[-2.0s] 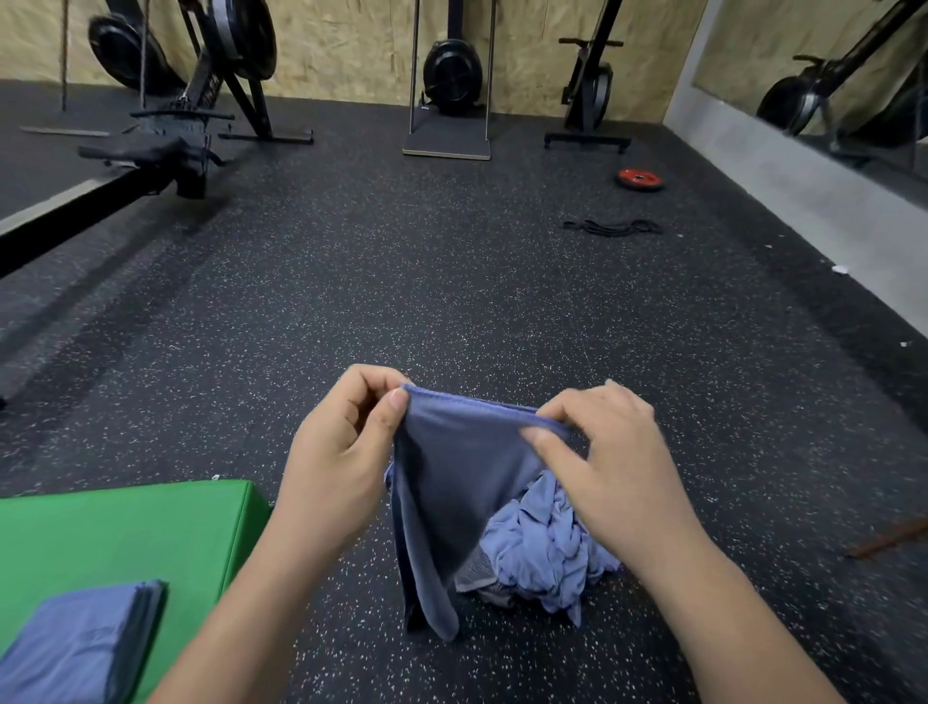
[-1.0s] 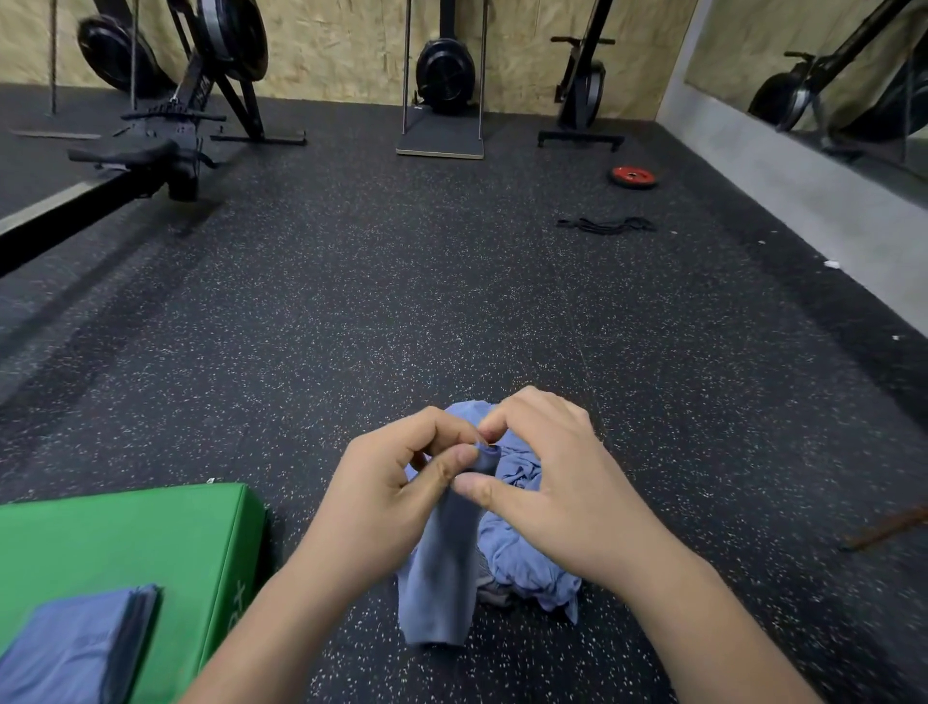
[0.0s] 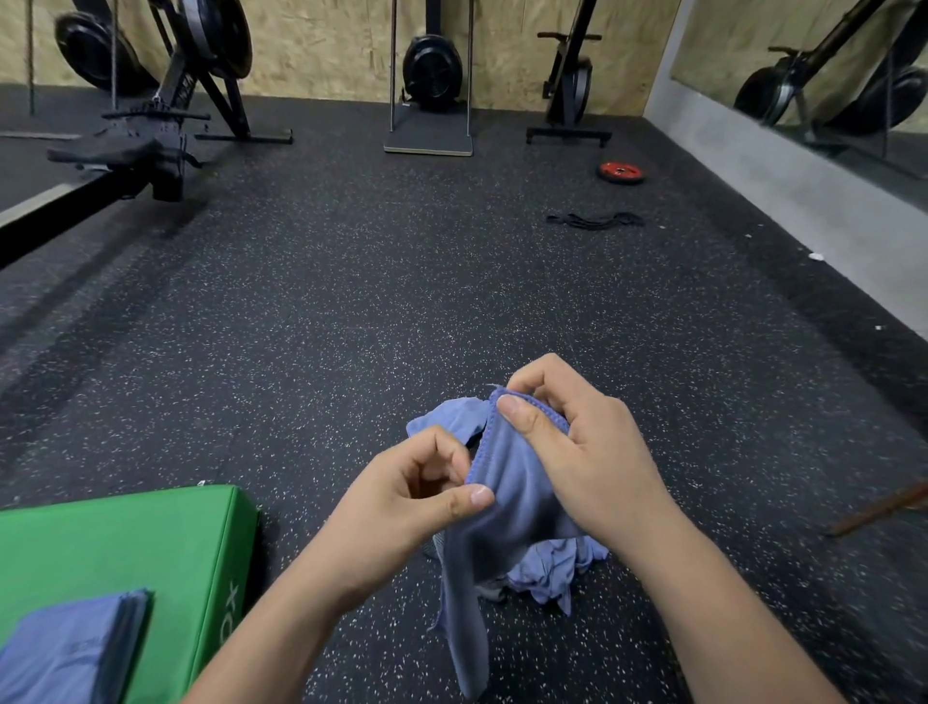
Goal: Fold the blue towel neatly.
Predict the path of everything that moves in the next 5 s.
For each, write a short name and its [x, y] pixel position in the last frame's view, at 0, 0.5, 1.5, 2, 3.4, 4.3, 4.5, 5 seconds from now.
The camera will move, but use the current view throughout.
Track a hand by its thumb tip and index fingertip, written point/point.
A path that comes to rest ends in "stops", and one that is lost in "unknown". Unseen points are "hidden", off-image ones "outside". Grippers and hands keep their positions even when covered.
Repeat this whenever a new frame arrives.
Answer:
blue towel: [500, 515] [537, 452] [464, 503] [470, 444] [459, 489] [516, 444] [518, 444] [507, 449]
left hand: [489, 496]/[467, 486] [440, 486]/[426, 498] [440, 485]/[448, 489] [378, 460]/[392, 464] [405, 473]/[420, 474] [394, 507]/[401, 499] [406, 500]/[404, 499] [422, 489]/[372, 490]
right hand: [509, 404]/[516, 412] [641, 335]/[642, 346] [485, 458]/[508, 464] [582, 380]/[590, 394] [507, 442]/[518, 447] [586, 385]/[587, 396] stops

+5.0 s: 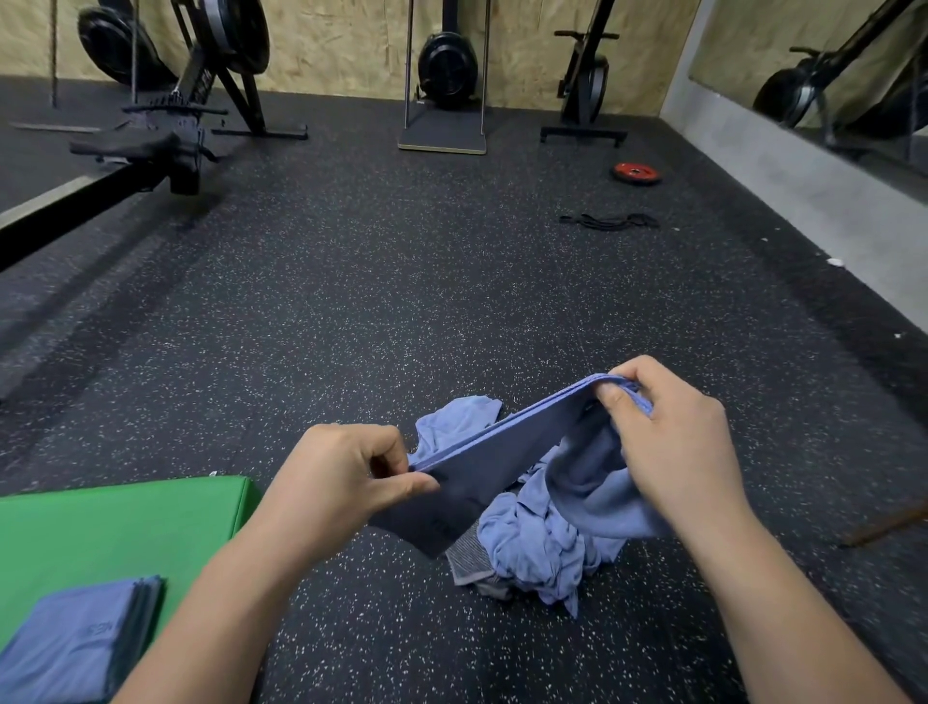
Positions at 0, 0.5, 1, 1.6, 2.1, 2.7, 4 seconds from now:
blue towel: [525, 447] [527, 449] [535, 445] [536, 466] [449, 549] [463, 544] [501, 520]
left hand: [439, 485]/[389, 485] [411, 485]/[393, 487] [401, 502]/[401, 491] [398, 447]/[395, 452] [430, 465]/[425, 457] [455, 464]/[441, 432] [480, 486]/[470, 485]
right hand: [611, 384]/[608, 393] [616, 386]/[614, 393] [624, 386]/[619, 394] [594, 401]/[593, 398] [491, 462]/[488, 449] [489, 465]/[487, 451] [495, 448]/[503, 459]

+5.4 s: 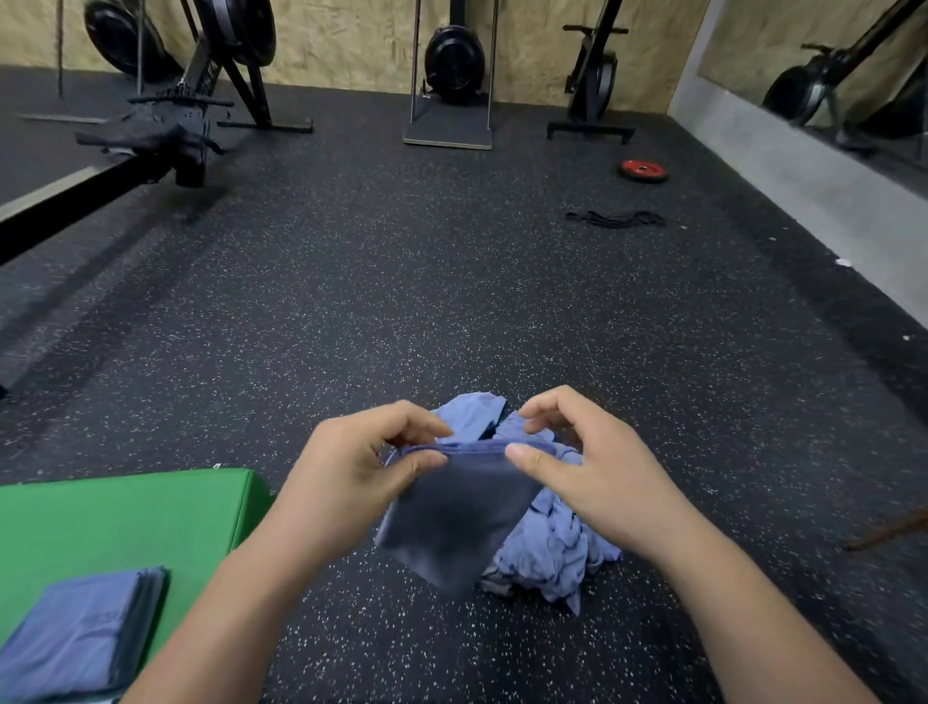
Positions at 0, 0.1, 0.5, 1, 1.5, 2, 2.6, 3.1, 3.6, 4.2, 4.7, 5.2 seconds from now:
blue towel: [461, 511] [451, 530] [462, 558] [518, 516] [534, 460] [506, 428] [482, 462] [478, 523] [446, 469] [469, 542] [479, 470] [464, 476]
left hand: [438, 459]/[442, 437] [453, 480]/[463, 458] [476, 485]/[465, 445] [478, 525]/[457, 514] [405, 482]/[397, 474] [347, 412]/[361, 406] [355, 393]/[361, 402] [452, 434]/[462, 453] [476, 465]/[468, 429] [452, 503]/[488, 473] [410, 454]/[408, 449] [402, 404]/[404, 401]
right hand: [515, 451]/[525, 424] [483, 490]/[488, 433] [461, 496]/[466, 491] [533, 445]/[537, 446] [628, 372]/[630, 383] [658, 354]/[659, 376] [586, 382]/[593, 401] [481, 441]/[484, 454] [487, 468]/[451, 437] [470, 514]/[476, 435] [525, 416]/[530, 421] [511, 400]/[505, 401]

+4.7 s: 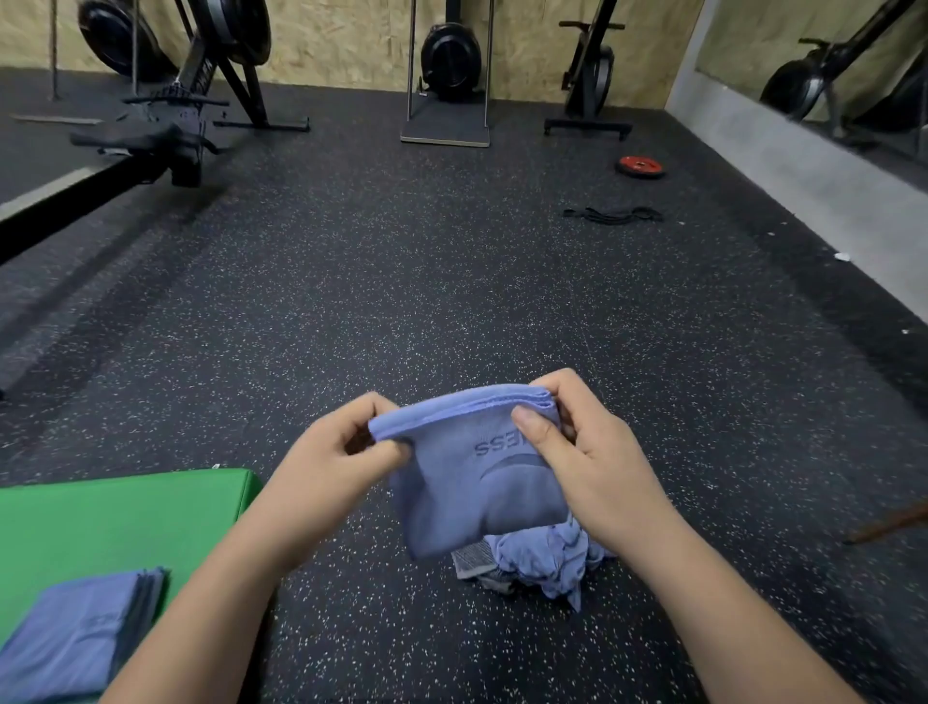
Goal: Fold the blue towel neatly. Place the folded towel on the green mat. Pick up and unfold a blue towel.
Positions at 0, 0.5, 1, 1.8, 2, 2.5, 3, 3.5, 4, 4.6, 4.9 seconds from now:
blue towel: [476, 467] [461, 474] [445, 450] [88, 595] outside outside outside outside hidden hidden hidden
blue towel: [544, 554] [544, 554] [544, 554] [544, 554] [544, 554] [544, 554] [544, 554] [544, 554] [544, 554] [543, 506] [545, 506]
left hand: [407, 451]/[404, 446] [398, 401]/[401, 399] [442, 467]/[391, 394] [39, 623]/outside outside outside outside outside [368, 533]/[374, 531] [521, 554]/[509, 525] [514, 542]/[513, 535]
right hand: [522, 413]/[527, 417] [508, 396]/[502, 397] [491, 411]/[502, 432] [196, 544]/[191, 525] [50, 686]/[40, 661] outside outside [203, 644]/[194, 646] [467, 539]/[458, 545] [543, 554]/[557, 542] [548, 550]/[555, 546]

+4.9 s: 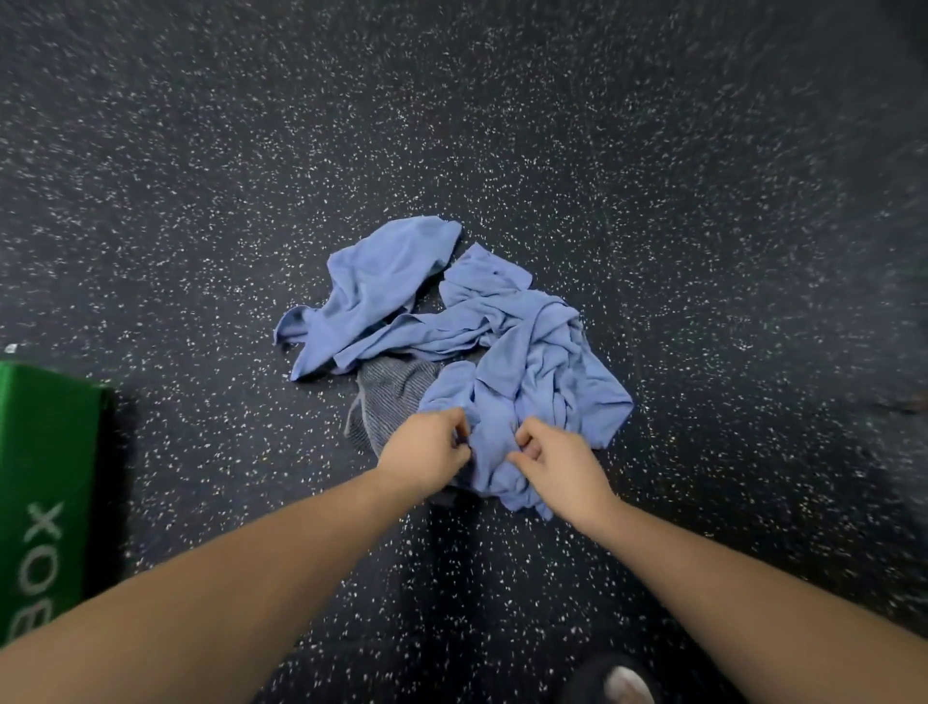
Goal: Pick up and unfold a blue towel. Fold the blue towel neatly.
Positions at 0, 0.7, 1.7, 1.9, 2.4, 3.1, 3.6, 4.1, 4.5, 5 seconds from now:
blue towel: [508, 406] [432, 438] hidden hidden hidden hidden hidden hidden hidden hidden
left hand: [462, 447]/[461, 437] [351, 292]/[341, 308] unknown
right hand: [512, 456]/[523, 452] [484, 290]/[492, 300] unknown

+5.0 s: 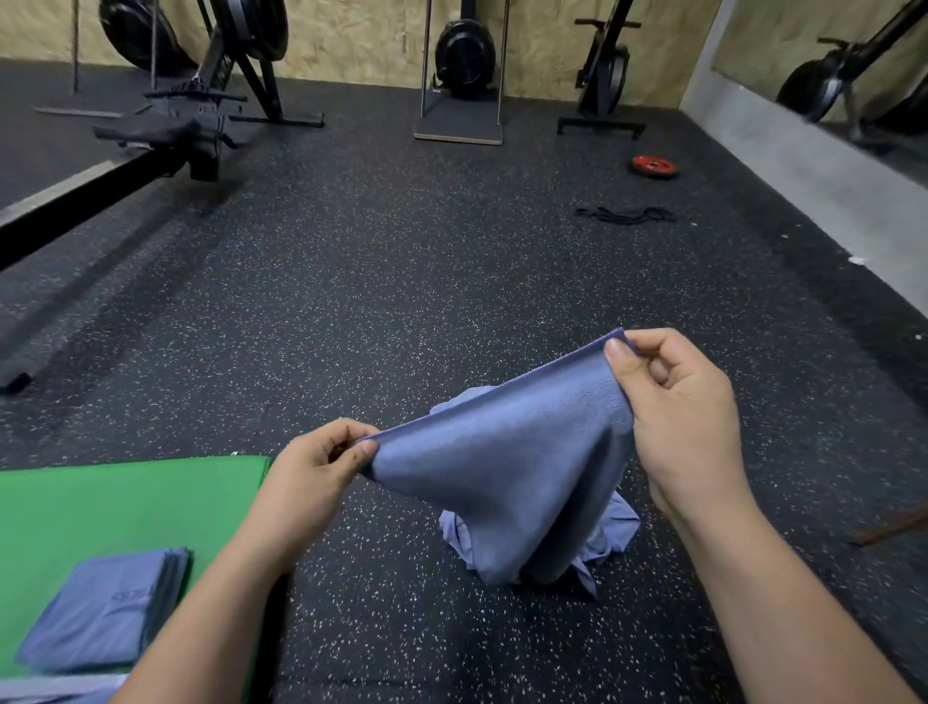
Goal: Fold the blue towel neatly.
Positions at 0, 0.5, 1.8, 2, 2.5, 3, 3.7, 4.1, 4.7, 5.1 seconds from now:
blue towel: [525, 457] [501, 467] [427, 556] [418, 550] [413, 498] [434, 489] [441, 469] [412, 543] [474, 510] [505, 455]
left hand: [370, 445]/[381, 445] [354, 415]/[360, 420] [437, 447]/[436, 422] [427, 446]/[427, 421] [412, 435]/[414, 424] [366, 416]/[373, 409] [362, 405]/[370, 395] [428, 460]/[445, 447] [456, 466]/[441, 463] [431, 475]/[422, 458]
right hand: [616, 342]/[608, 345] [601, 356]/[597, 364] [465, 459]/[427, 427] [450, 469]/[415, 423] [459, 474]/[457, 424] [501, 413]/[507, 417] [510, 407]/[510, 410] [419, 492]/[416, 442] [464, 420]/[467, 431] [567, 345]/[562, 356]

